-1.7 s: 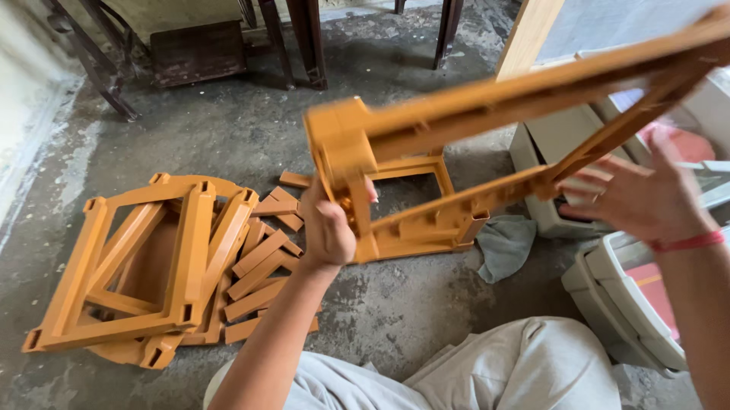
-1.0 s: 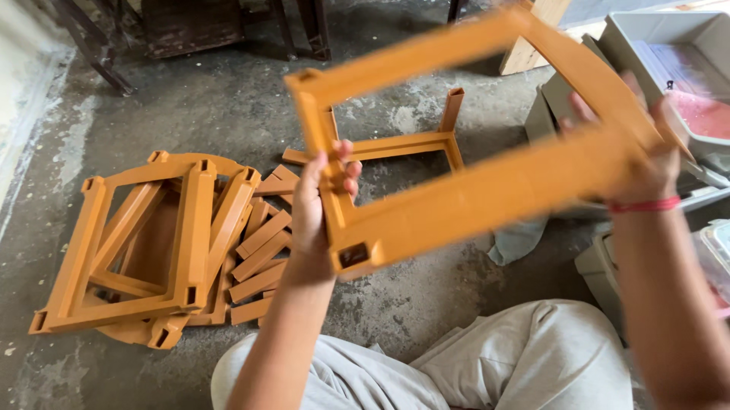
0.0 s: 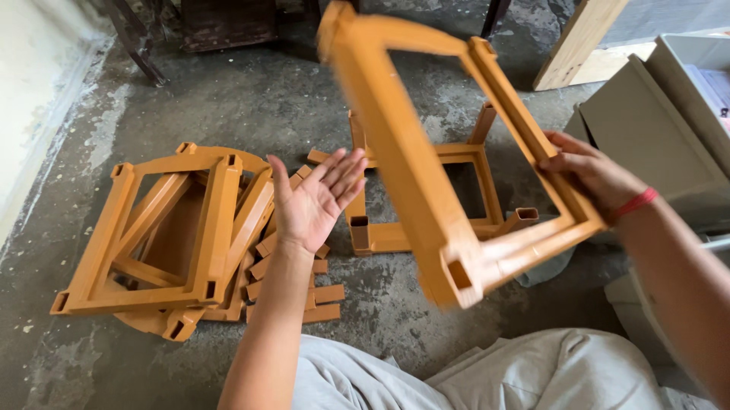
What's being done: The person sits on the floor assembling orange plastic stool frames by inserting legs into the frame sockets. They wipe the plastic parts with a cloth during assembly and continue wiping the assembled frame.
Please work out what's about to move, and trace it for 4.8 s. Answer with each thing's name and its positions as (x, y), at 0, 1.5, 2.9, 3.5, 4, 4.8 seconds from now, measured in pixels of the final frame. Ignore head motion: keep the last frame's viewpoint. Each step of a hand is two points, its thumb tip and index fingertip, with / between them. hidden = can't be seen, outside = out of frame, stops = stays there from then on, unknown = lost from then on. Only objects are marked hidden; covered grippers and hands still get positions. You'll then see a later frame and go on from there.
orange plastic stool frame: (456, 154) (438, 146) (437, 152) (431, 154) stops
left hand: (265, 156)/(343, 148) (351, 186)/(359, 177) (363, 209)/(374, 209) (359, 205)/(369, 206) (365, 204)/(374, 210) (365, 201)/(371, 205)
right hand: (546, 166)/(540, 138) (541, 174)/(541, 166) (529, 179)/(531, 163) (525, 164)/(529, 148) (523, 167)/(529, 160) (520, 154)/(528, 177)

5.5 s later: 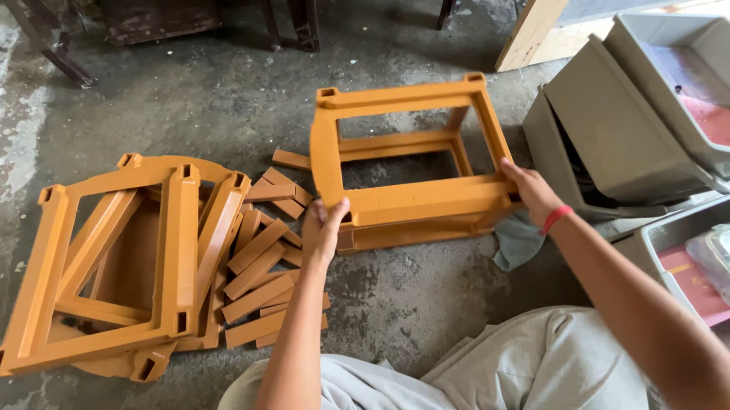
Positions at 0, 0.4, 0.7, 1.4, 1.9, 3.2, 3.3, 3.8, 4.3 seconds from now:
orange plastic stool frame: (413, 148) (439, 156) (438, 153) (434, 142) (413, 144) stops
orange stool frame with four legs: (408, 188) (430, 191) (421, 187) (427, 182) (406, 183) (401, 184) (402, 184) (404, 179) (407, 180)
left hand: (339, 200)/(333, 202) (358, 203)/(321, 199) (427, 248)/(398, 219) (375, 224)/(360, 216) (422, 223)/(414, 220) (338, 197)/(343, 194) (335, 196)/(347, 194) (327, 200)/(349, 200) (332, 193)/(342, 197)
right hand: (507, 161)/(497, 174) (515, 208)/(496, 211) (461, 230)/(469, 226) (495, 180)/(525, 176) (485, 199)/(455, 159) (381, 216)/(395, 180) (386, 205)/(395, 179) (325, 176)/(337, 167) (435, 149)/(430, 138)

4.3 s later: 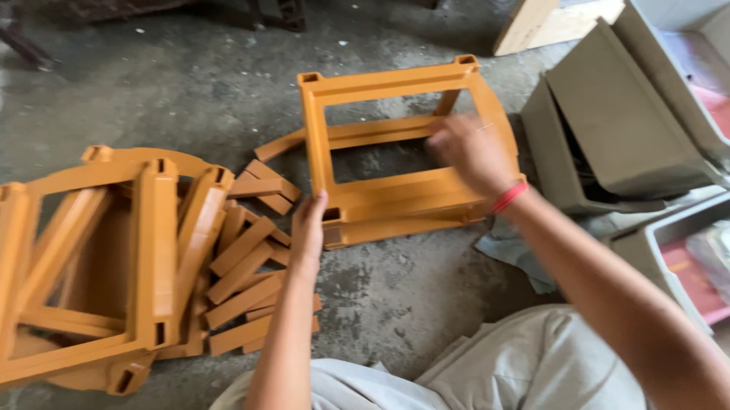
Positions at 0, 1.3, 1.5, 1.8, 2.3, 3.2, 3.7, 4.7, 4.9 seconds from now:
orange plastic stool frame: (408, 139) (409, 137) (408, 139) (412, 136) (420, 130) stops
orange stool frame with four legs: (397, 180) (397, 180) (397, 180) (397, 180) (409, 169) (405, 174) stops
light blue cloth: (516, 251) (516, 251) (516, 251) (516, 251) (516, 251) (507, 250) (509, 250) (387, 240) (395, 319)
orange plastic leg tube: (255, 187) (255, 187) (255, 187) (255, 187) (255, 187) (257, 192) (352, 199) (405, 262) (372, 233)
left hand: (321, 192)/(333, 195) (329, 189)/(338, 192) (331, 193)/(339, 195) (334, 201)/(339, 204) (354, 198)/(354, 204) (276, 187)/(273, 177) (332, 165)/(345, 162) (385, 211)/(423, 196) (364, 202)/(382, 188)
right hand: (434, 145)/(429, 133) (488, 138)/(489, 139) (487, 142)/(488, 140) (502, 153)/(526, 132) (506, 149)/(520, 142) (509, 245)/(518, 225) (518, 245)/(514, 202) (409, 236)/(406, 226) (407, 294)/(401, 284)

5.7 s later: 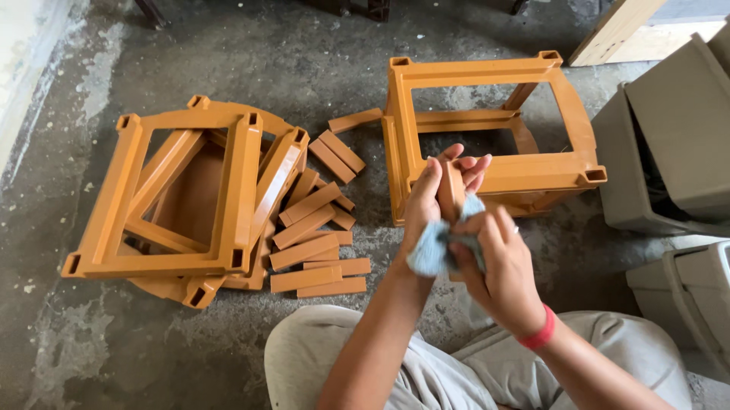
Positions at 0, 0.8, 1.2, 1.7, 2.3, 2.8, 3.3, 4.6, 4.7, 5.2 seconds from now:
orange plastic stool frame: (494, 123) (494, 123) (494, 123) (492, 121) (488, 120) (487, 120) (488, 122) (477, 117) stops
light blue cloth: (447, 241) (448, 280) (448, 280) (448, 280) (448, 280) (448, 280) (448, 280) (452, 255) (456, 243) (437, 236)
orange plastic leg tube: (452, 205) (450, 190) (463, 156) (436, 153) (441, 144) (435, 155) (429, 157) (400, 134) stops
orange plastic leg tube: (309, 204) (309, 204) (309, 204) (309, 204) (309, 204) (309, 204) (309, 204) (300, 208) (302, 210) (331, 212)
left hand: (432, 157)/(465, 147) (397, 174)/(410, 173) (389, 154)/(395, 151) (388, 154)/(413, 158) (400, 151)/(426, 160) (392, 149)/(424, 161) (401, 155)/(426, 161) (337, 212)/(312, 192) (331, 206)/(316, 194) (349, 209)/(328, 201)
right hand: (463, 230)/(467, 212) (474, 235)/(477, 195) (451, 180)/(445, 171) (433, 176)/(429, 167) (422, 165)/(427, 152) (424, 178)/(431, 162) (422, 186)/(421, 169) (454, 238)/(455, 211) (458, 222)/(455, 199) (438, 213)/(435, 193)

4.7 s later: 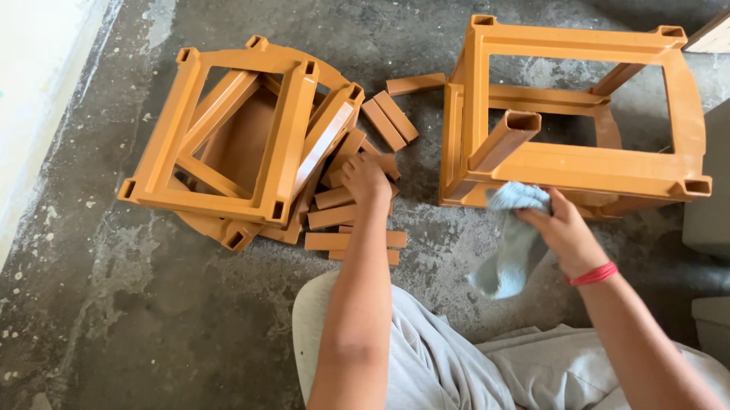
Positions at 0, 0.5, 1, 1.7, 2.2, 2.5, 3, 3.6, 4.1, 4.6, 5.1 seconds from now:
light blue cloth: (510, 236) (489, 225) (533, 207) (487, 228) (484, 231) (486, 217) (521, 228) (493, 213) (476, 274) (494, 275) (494, 275)
orange plastic leg tube: (348, 172) (377, 179) (475, 171) (499, 170) (495, 164) (488, 158) (485, 159) (510, 162) (513, 178) (712, 193) outside
left hand: (377, 173)/(363, 157) (396, 179)/(375, 166) (475, 126)/(493, 130) (483, 133)/(533, 132) (478, 144)/(529, 144) (465, 137)/(514, 133) (449, 116)/(504, 116) (490, 134)/(531, 132) (509, 134)/(523, 132) (617, 218)/(617, 164) (548, 204)/(556, 154)
right hand: (517, 214)/(517, 188) (497, 201)/(496, 178) (584, 170)/(567, 153) (509, 224)/(507, 192) (509, 197)/(517, 159) (489, 191)/(503, 170) (504, 214)/(527, 191) (509, 195)/(509, 184) (516, 230)/(513, 222) (644, 223)/(646, 191) (711, 186)/(715, 167)

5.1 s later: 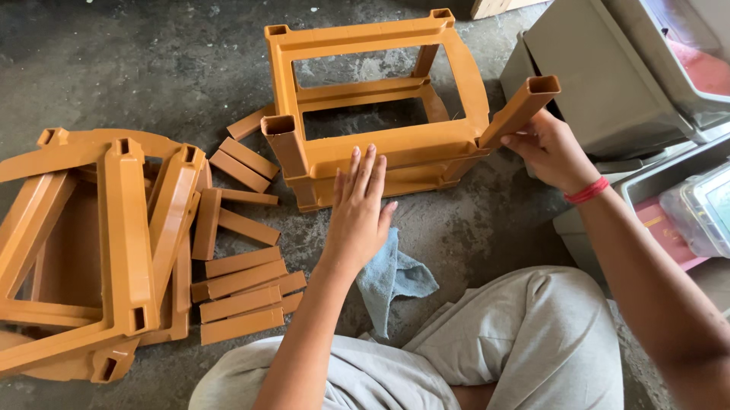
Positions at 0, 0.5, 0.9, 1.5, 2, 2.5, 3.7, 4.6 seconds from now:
orange plastic stool frame: (376, 91) (376, 91) (376, 91) (376, 91) (376, 91) (376, 91) (415, 109) (441, 116)
orange stool frame with four legs: (371, 141) (371, 141) (371, 141) (371, 141) (371, 141) (371, 141) (395, 148) (421, 162)
light blue cloth: (394, 279) (394, 279) (394, 279) (394, 279) (394, 279) (394, 279) (394, 279) (366, 251)
orange plastic leg tube: (285, 146) (285, 146) (285, 146) (285, 146) (285, 146) (285, 146) (281, 30) (373, 18)
orange plastic leg tube: (518, 113) (510, 107) (509, 107) (530, 104) (510, 113) (512, 120) (431, 183) (350, 124)
left hand: (395, 203)/(380, 157) (383, 199)/(371, 157) (380, 200)/(372, 158) (380, 201)/(372, 159) (384, 202)/(372, 158) (383, 208)/(372, 162) (389, 201)/(374, 149) (362, 250)/(347, 215)
right hand: (506, 140)/(503, 123) (503, 134)/(500, 116) (500, 140)/(496, 109) (497, 131)/(497, 121) (489, 148)/(492, 126) (488, 154)/(492, 137) (463, 210)/(459, 163) (519, 206)/(463, 181)

